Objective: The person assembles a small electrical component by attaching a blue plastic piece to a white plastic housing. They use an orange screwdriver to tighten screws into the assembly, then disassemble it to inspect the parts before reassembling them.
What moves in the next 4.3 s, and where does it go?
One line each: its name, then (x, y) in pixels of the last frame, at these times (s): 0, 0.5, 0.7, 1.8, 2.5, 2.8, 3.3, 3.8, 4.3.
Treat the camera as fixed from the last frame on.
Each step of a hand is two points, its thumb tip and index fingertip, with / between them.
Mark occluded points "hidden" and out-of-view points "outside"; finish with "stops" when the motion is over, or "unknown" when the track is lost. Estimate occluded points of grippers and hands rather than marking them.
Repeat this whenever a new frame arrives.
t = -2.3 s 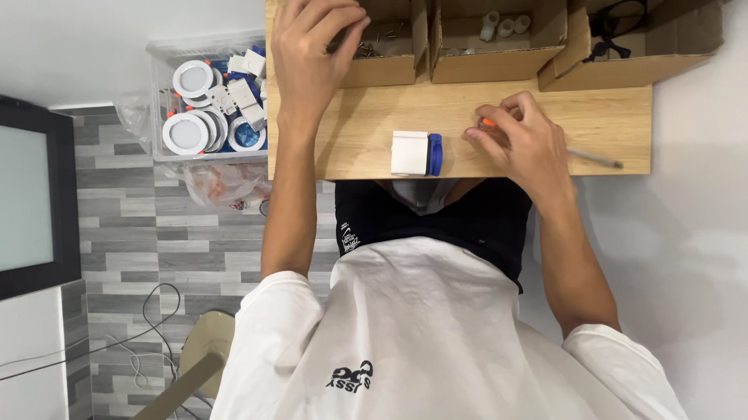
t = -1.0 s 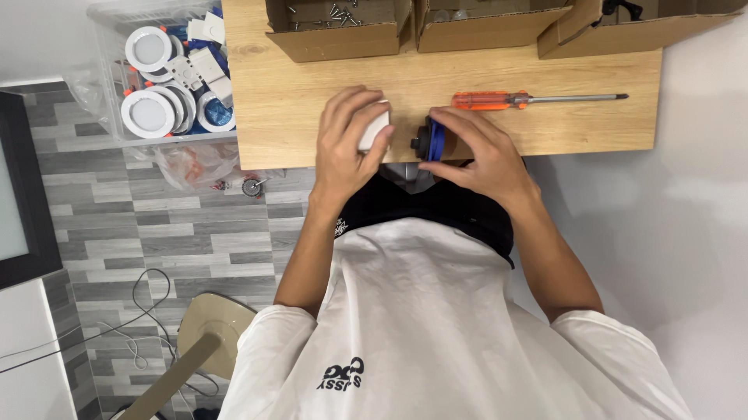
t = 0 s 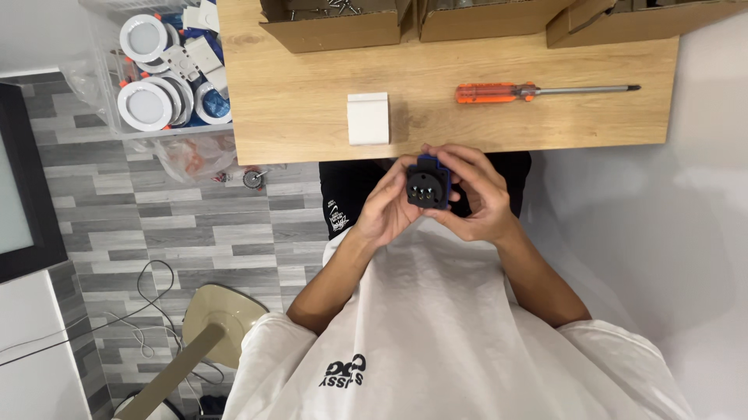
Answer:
blue and black lidded socket: (428, 183) (430, 190) (428, 191) (383, 184) (404, 192) (405, 192) (408, 186) (437, 180) (445, 143)
orange-handled screwdriver: (540, 91) (540, 91) (540, 91) (540, 91) (540, 91) (541, 94) (568, 164) (546, 187) (485, 187)
black rubber gasket: (428, 188) (430, 192) (431, 193) (585, 192) hidden hidden hidden hidden hidden
left hand: (402, 181)/(432, 173) (408, 190)/(423, 176) (414, 196)/(425, 170) (352, 175)/(407, 155) (386, 196)/(411, 168) (383, 211)/(400, 174) (390, 213)/(410, 167) (428, 218)/(433, 165) (470, 176)/(459, 115)
right hand: (423, 215)/(444, 157) (452, 208)/(447, 159) (445, 183)/(438, 166) (634, 204)/(622, 217) (510, 101)/(516, 88) (466, 116)/(489, 92) (535, 208)/(550, 190) (561, 253)/(562, 194) (494, 233)/(497, 190)

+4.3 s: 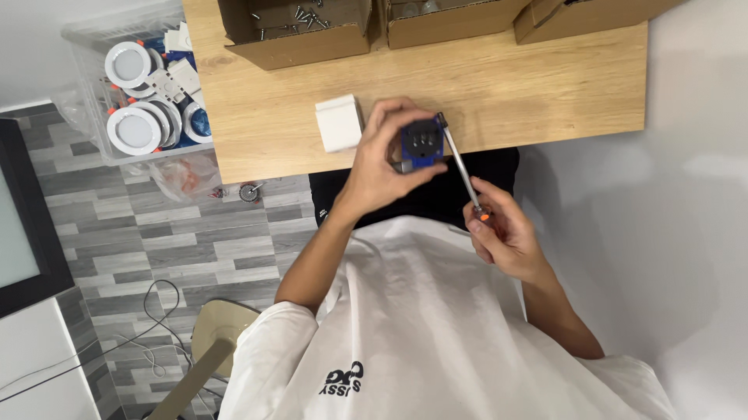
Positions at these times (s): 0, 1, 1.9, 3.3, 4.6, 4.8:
blue and black lidded socket: (421, 144) (411, 117) (406, 117) (410, 119) (406, 126) (405, 126)
orange-handled screwdriver: (467, 184) (458, 178) (460, 197) (452, 194) stops
left hand: (447, 175)/(429, 116) (438, 132)/(421, 95) (436, 133)/(417, 93) (440, 138)/(421, 97) (433, 136)/(423, 102) (432, 136)/(421, 101)
right hand: (479, 230)/(478, 186) (467, 214)/(466, 181) (474, 222)/(464, 190) (466, 219)/(456, 185) (455, 220)/(453, 189) (458, 221)/(454, 190)

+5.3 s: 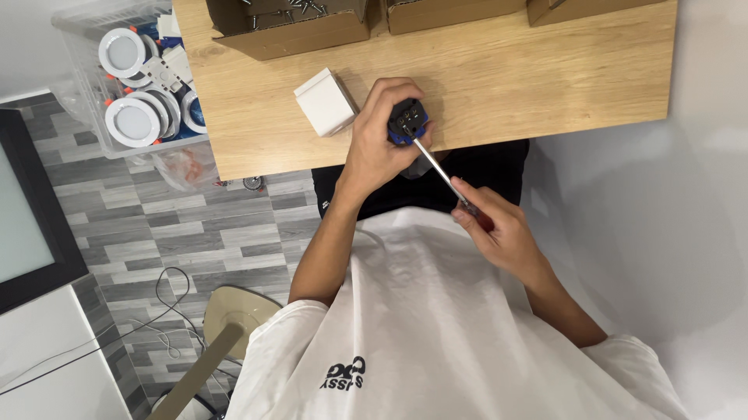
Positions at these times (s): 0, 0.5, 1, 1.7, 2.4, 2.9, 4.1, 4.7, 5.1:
blue and black lidded socket: (407, 121) (401, 119) (397, 123) (399, 125) (376, 216) (386, 216) (414, 197) (414, 186) (415, 185)
orange-handled screwdriver: (452, 187) (441, 186) (442, 202) (513, 153) (486, 92) (492, 73) stops
left hand: (434, 128)/(424, 99) (435, 128)/(417, 99) (435, 136)/(413, 104) (435, 143)/(414, 107) (370, 249)/(390, 204) (360, 203)/(406, 198) (395, 179)/(430, 182) (388, 160)/(435, 162) (403, 178)/(437, 160)
right hand: (461, 220)/(457, 187) (449, 221)/(446, 187) (463, 218)/(441, 193) (527, 185)/(520, 152) (498, 106)/(491, 95) (424, 212)/(425, 183) (452, 153)/(438, 159) (409, 215)/(418, 161) (420, 215)/(430, 160)

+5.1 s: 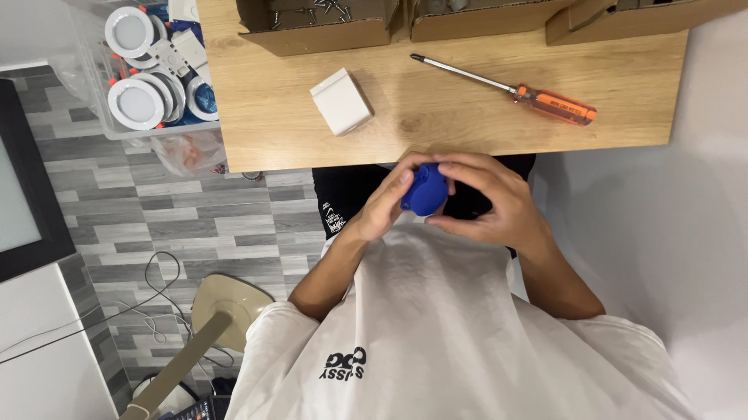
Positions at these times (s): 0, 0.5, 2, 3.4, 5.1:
blue and black lidded socket: (424, 190) (422, 187) (436, 182) (440, 181) hidden
left hand: (413, 182)/(446, 167) (447, 223)/(436, 164) (435, 212)/(431, 160) (434, 204)/(427, 159) unknown
right hand: (428, 220)/(443, 169) (454, 199)/(452, 165) (458, 204)/(456, 171) (463, 198)/(464, 169) (432, 167)/(424, 153)

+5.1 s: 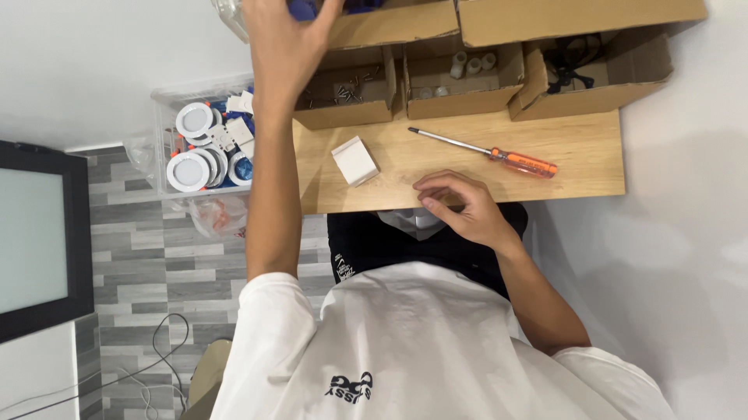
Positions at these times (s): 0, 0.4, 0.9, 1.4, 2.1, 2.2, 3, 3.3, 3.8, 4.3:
white plastic housing: (355, 161) (355, 161) (363, 161) (416, 169) (422, 166) (423, 166) (421, 165) (423, 166) (422, 166) (422, 155)
right hand: (428, 206)/(421, 195) (420, 176)/(414, 163) (421, 175)/(417, 157) (419, 187)/(424, 137) (418, 194)/(441, 141) (418, 194)/(442, 142) (414, 190)/(434, 145) (414, 189)/(434, 146) (414, 190)/(433, 147) (426, 195)/(448, 128)

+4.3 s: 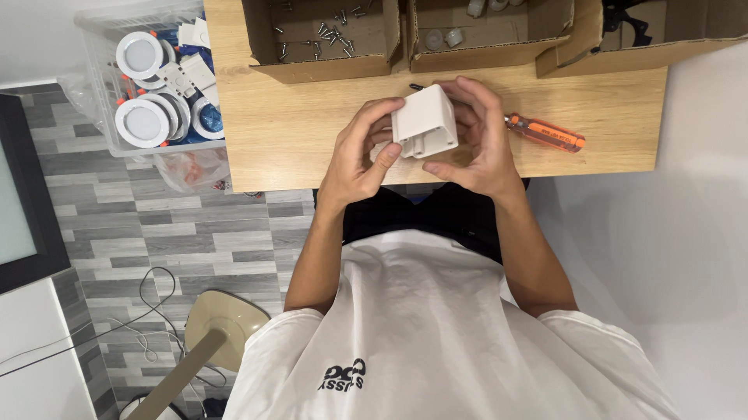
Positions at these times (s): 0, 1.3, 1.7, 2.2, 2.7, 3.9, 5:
white plastic housing: (424, 121) (409, 130) (406, 130) (422, 128) (422, 132) (421, 129) hidden
left hand: (401, 152)/(403, 110) (411, 163)/(394, 101) (425, 165)/(409, 110) (420, 169)/(401, 97) (414, 158)/(403, 103) (424, 170)/(394, 118) (397, 156)/(400, 136)
right hand: (428, 175)/(461, 89) (412, 180)/(442, 108) (421, 177)/(439, 98) (423, 163)/(448, 96) (420, 161)/(444, 108) (418, 163)/(430, 102) unknown

